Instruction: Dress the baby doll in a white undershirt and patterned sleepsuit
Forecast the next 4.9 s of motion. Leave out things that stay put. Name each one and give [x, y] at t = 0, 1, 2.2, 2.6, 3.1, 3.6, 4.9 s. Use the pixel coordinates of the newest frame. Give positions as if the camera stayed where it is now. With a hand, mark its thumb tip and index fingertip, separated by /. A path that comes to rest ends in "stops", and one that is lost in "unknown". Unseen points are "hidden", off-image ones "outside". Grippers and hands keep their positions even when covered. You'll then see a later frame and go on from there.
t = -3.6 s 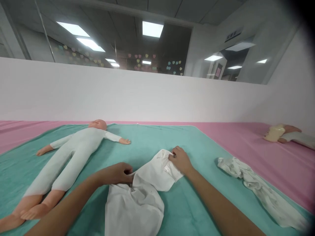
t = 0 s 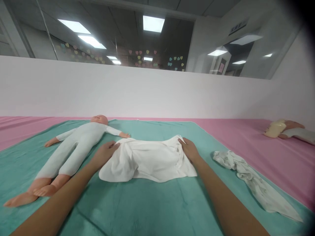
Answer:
white baby undershirt: [150, 159] [151, 157] [151, 153] [150, 152] [148, 148] stops
right hand: [181, 140]/[180, 144] [185, 138]/[185, 141] [156, 152]/[159, 141] [159, 139]/[163, 137] [161, 141]/[161, 132] [154, 142]/[158, 135] [158, 141]/[162, 134]

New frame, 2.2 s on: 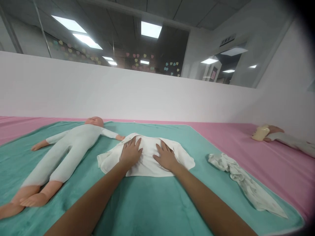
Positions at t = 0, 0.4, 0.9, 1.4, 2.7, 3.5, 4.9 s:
left hand: [141, 149]/[140, 139] [134, 149]/[141, 140] [134, 146]/[137, 139] [138, 148]/[141, 146] [137, 147]/[134, 139] [135, 147]/[133, 141] unknown
right hand: [154, 155]/[157, 144] [157, 142]/[160, 140] [159, 144]/[158, 135] [152, 145]/[156, 138] [155, 144]/[159, 137] [154, 141]/[159, 139] [151, 142]/[152, 139]

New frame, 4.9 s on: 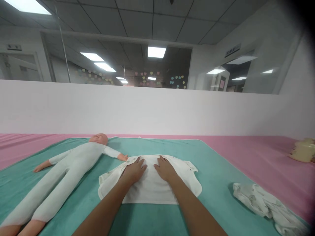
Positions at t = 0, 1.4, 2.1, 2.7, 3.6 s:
white baby undershirt: [151, 179] [151, 178] [150, 190] stops
right hand: [155, 164]/[157, 159] [195, 189]/[185, 191] [201, 171]/[201, 171] [202, 166]/[202, 168] [189, 173]/[187, 167]

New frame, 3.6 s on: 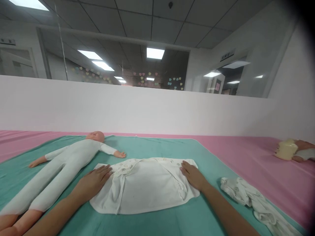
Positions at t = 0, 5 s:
white baby undershirt: [147, 185] [137, 183]
baby doll with white body: [76, 157] [169, 176]
left hand: [109, 176]/[114, 171] [125, 162]/[123, 170]
right hand: [182, 169]/[181, 164] [181, 163]/[174, 164]

